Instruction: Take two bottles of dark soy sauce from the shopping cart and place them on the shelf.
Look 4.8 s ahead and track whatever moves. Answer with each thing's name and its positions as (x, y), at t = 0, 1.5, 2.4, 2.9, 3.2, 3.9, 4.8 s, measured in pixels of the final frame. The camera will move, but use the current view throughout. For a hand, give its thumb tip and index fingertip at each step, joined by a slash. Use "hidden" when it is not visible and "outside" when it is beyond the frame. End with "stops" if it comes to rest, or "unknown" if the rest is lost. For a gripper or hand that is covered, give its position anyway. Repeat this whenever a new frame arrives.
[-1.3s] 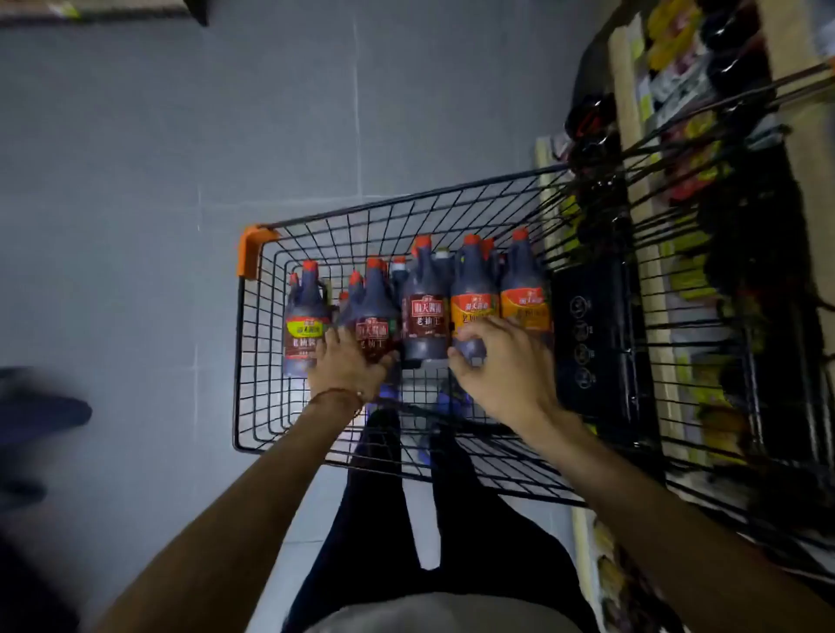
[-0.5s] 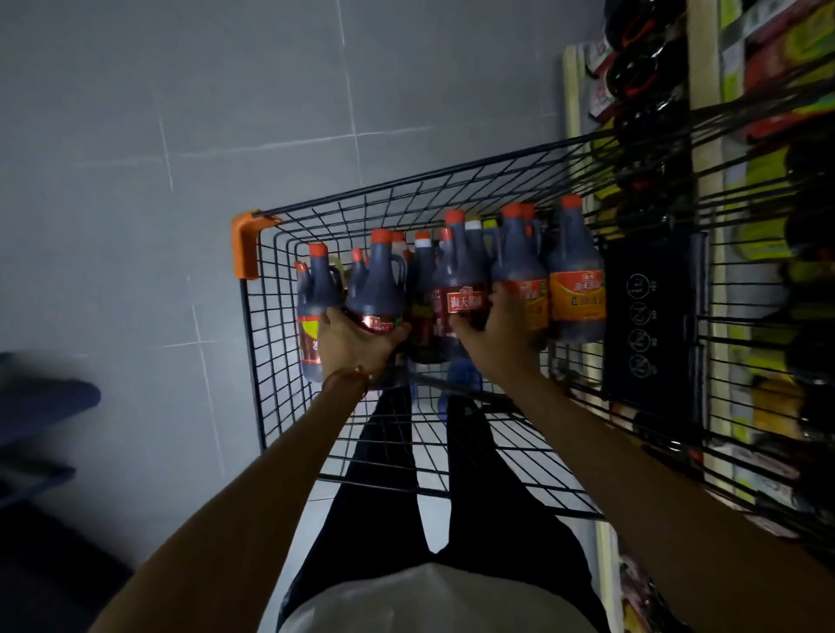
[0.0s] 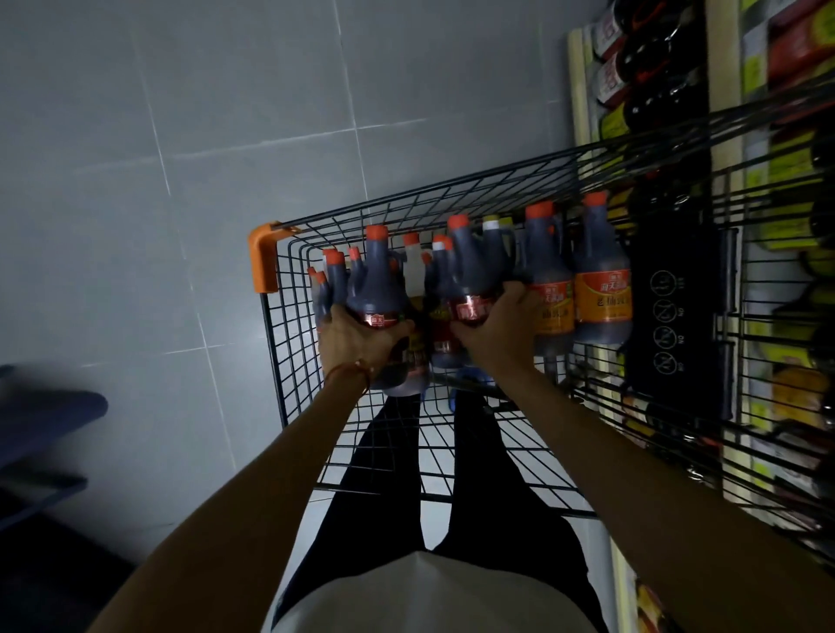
dark soy sauce bottle with maroon label: (380, 308) (650, 626) outside outside outside outside outside
dark soy sauce bottle with maroon label: (475, 287) outside outside outside outside outside outside
left hand: (415, 322)/(356, 312) outside/(586, 514) outside outside outside outside outside
right hand: (449, 330)/(499, 295) outside/(753, 617) outside outside outside outside outside

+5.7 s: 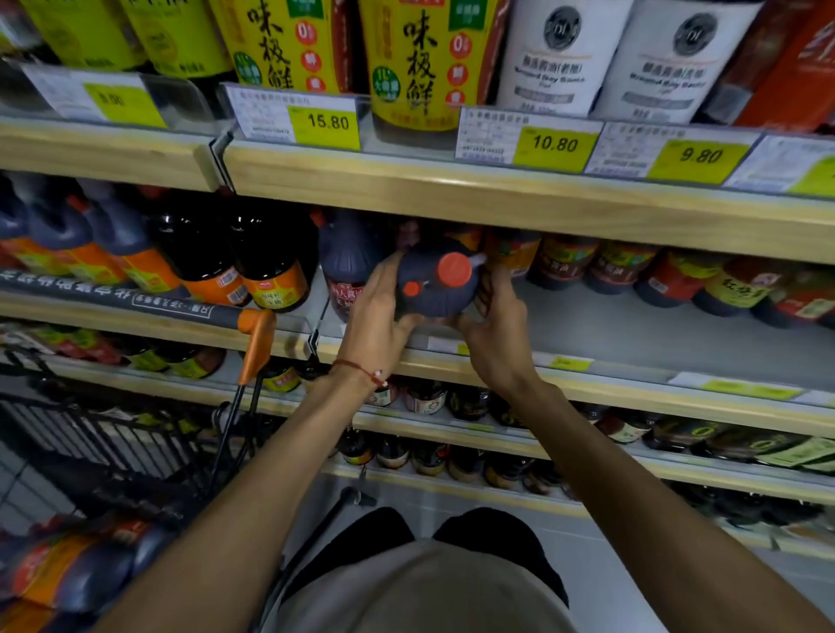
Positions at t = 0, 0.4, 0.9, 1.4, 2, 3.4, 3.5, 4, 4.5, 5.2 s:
dark soy sauce bottle with maroon label: (351, 261) (351, 261) (351, 261) (332, 255) (323, 260) stops
dark soy sauce bottle with maroon label: (437, 282) (420, 275) (408, 265) (404, 265) (404, 265) (404, 265) (406, 270) (400, 269) (391, 267) (387, 268)
left hand: (415, 314)/(399, 253) (424, 300)/(381, 252) (400, 308)/(371, 274) (345, 297)/(308, 266) (343, 288)/(310, 258) (380, 316)/(361, 290) (393, 308)/(369, 280) (389, 305)/(369, 287) (377, 303)/(358, 281) (367, 304)/(357, 282)
right hand: (448, 313)/(468, 262) (417, 307)/(445, 258) (401, 292)/(433, 260) (376, 313)/(378, 289) (376, 324)/(369, 270) (421, 329)/(440, 309) (421, 321)/(443, 292) (398, 323)/(431, 277) (386, 312)/(420, 268) (400, 323)/(420, 291)

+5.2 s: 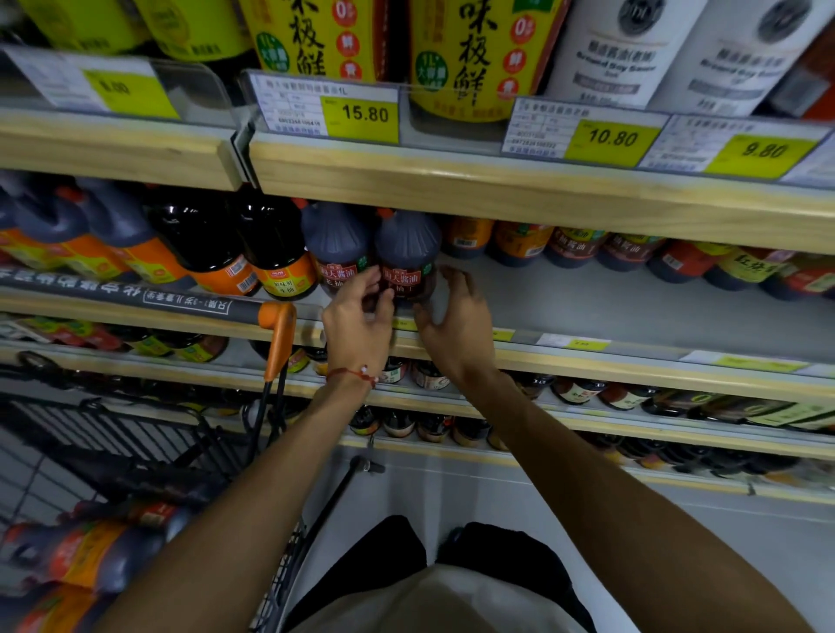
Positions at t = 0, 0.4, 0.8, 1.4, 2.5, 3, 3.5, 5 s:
dark soy sauce bottle with orange label: (59, 611) (59, 611) (59, 611) (59, 611) (59, 611) (53, 614) outside outside
dark soy sauce bottle with orange label: (85, 553) (85, 553) (85, 553) (85, 553) (85, 553) (85, 553) (82, 547) (163, 486)
left hand: (386, 292)/(374, 269) (374, 359)/(364, 331) (358, 531)/(316, 497) outside outside (77, 590)/outside outside outside/(8, 573)
right hand: (420, 310)/(439, 276) (417, 371)/(437, 341) (410, 530)/(417, 461) outside (11, 627)/(20, 588) (54, 584)/(63, 557) (67, 601)/(84, 524) (106, 606)/(162, 479)

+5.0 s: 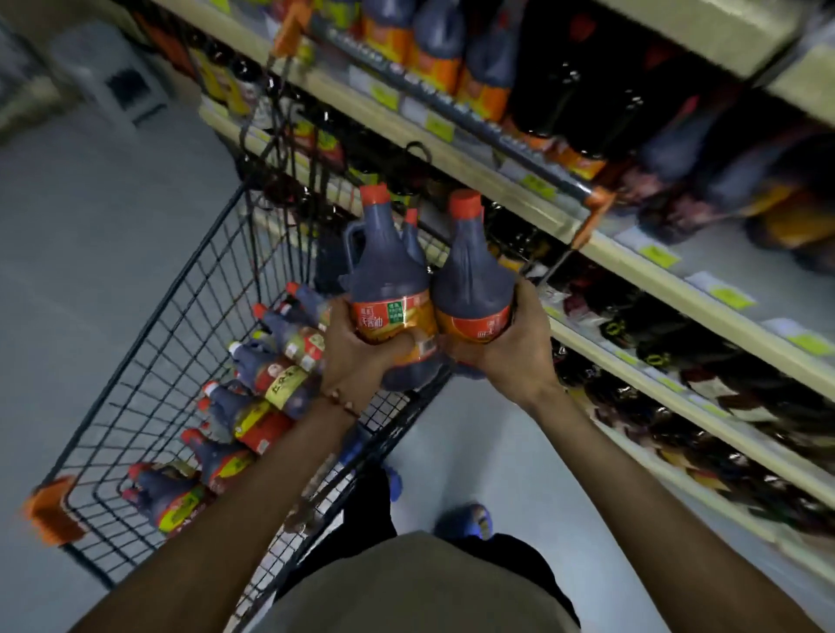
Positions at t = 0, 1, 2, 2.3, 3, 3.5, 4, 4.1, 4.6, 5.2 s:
dark soy sauce bottle with orange label: (391, 295) (808, 415) outside (824, 249) (805, 233) (810, 240) stops
dark soy sauce bottle with orange label: (472, 290) outside outside outside outside outside outside outside outside outside
left hand: (419, 334)/(376, 297) outside/(760, 375) outside/(820, 234) (830, 285)/(791, 216) (790, 277)/(750, 216) (811, 391)/outside outside outside (817, 302)/outside (789, 298)/(802, 263)
right hand: (445, 347)/(493, 283) (826, 492)/outside outside (823, 354)/outside (808, 352)/outside outside outside outside outside outside

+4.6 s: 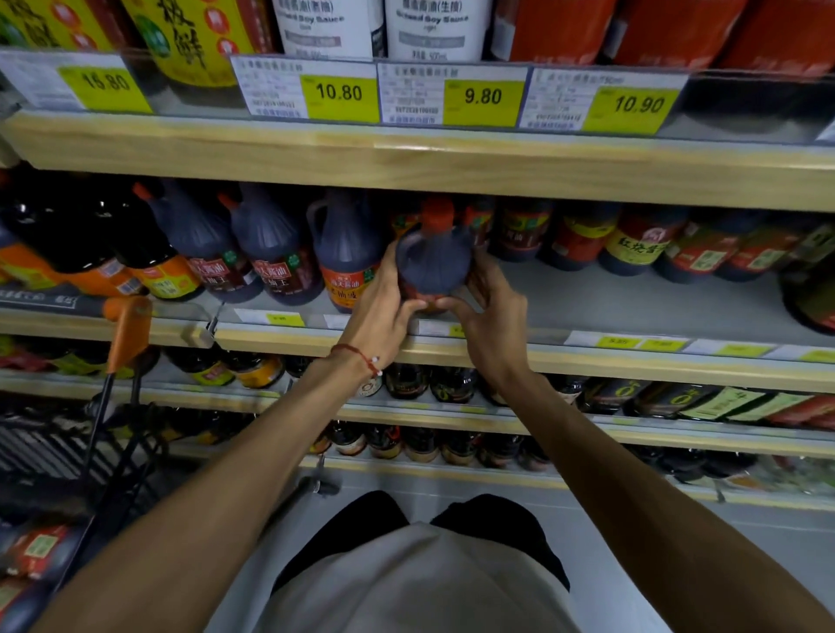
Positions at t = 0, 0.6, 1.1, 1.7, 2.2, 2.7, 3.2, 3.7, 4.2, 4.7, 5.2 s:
dark soy sauce bottle with orange label: (434, 257) (428, 256) (431, 260) (431, 260) (431, 260) (429, 257) (420, 257) (415, 256) stops
left hand: (418, 298)/(402, 236) (403, 304)/(394, 267) (348, 293)/(318, 259) (339, 278)/(318, 252) (333, 298)/(316, 270) (415, 294)/(395, 266) (411, 289)/(386, 264) (409, 283)/(386, 260) (391, 321)/(372, 294) (286, 473)/(246, 440) outside
right hand: (438, 300)/(468, 249) (442, 302)/(460, 273) (365, 307)/(379, 265) (367, 303)/(382, 250) (377, 314)/(379, 291) (435, 296)/(455, 259) (427, 285)/(448, 255) (426, 279)/(444, 252) (429, 326)/(447, 309) (336, 464)/(356, 418) outside

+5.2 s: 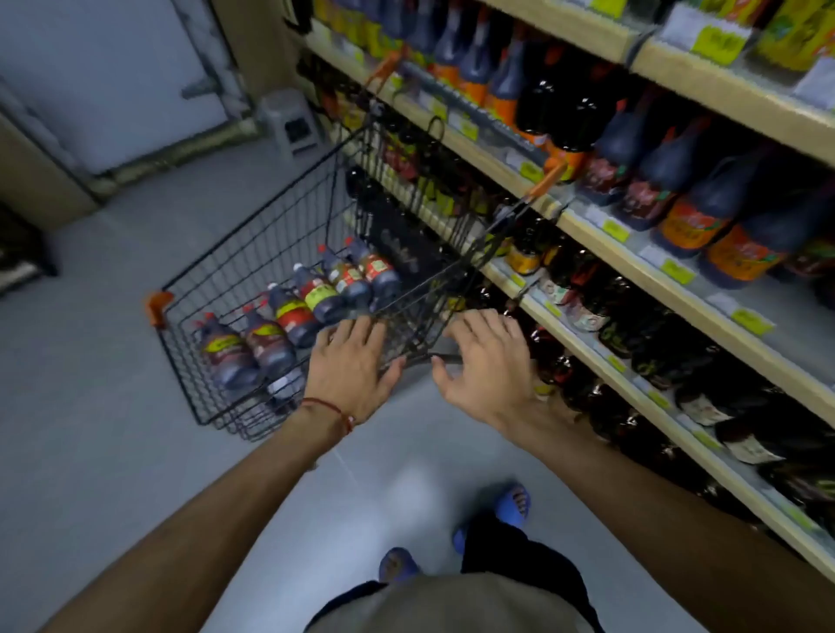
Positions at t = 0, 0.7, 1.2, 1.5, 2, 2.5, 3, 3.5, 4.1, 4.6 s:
dark soy sauce bottle with yellow and brown label: (227, 352) (227, 352) (227, 352) (227, 352) (227, 351) (203, 339) (160, 359) (146, 381) (141, 370) (171, 327)
dark soy sauce bottle with yellow and brown label: (269, 343) (269, 343) (269, 343) (269, 343) (269, 343) (267, 341) (275, 353) (265, 362) (257, 349) (281, 311)
left hand: (400, 358)/(376, 333) (236, 335)/(215, 326) (225, 321)/(212, 327) (239, 338)/(208, 341) (242, 340)/(216, 358) (213, 326)/(182, 341) (171, 340)/(140, 359) (151, 359)/(121, 387) (143, 347)/(120, 374) (176, 321)/(151, 322)
right hand: (439, 359)/(455, 343) (271, 309)/(283, 300) (247, 287)/(258, 284) (257, 305)/(265, 301) (261, 311)/(272, 308) (261, 326)/(266, 320) (257, 352)/(275, 332) (234, 370)/(246, 359) (223, 358)/(233, 336) (232, 325)/(259, 303)

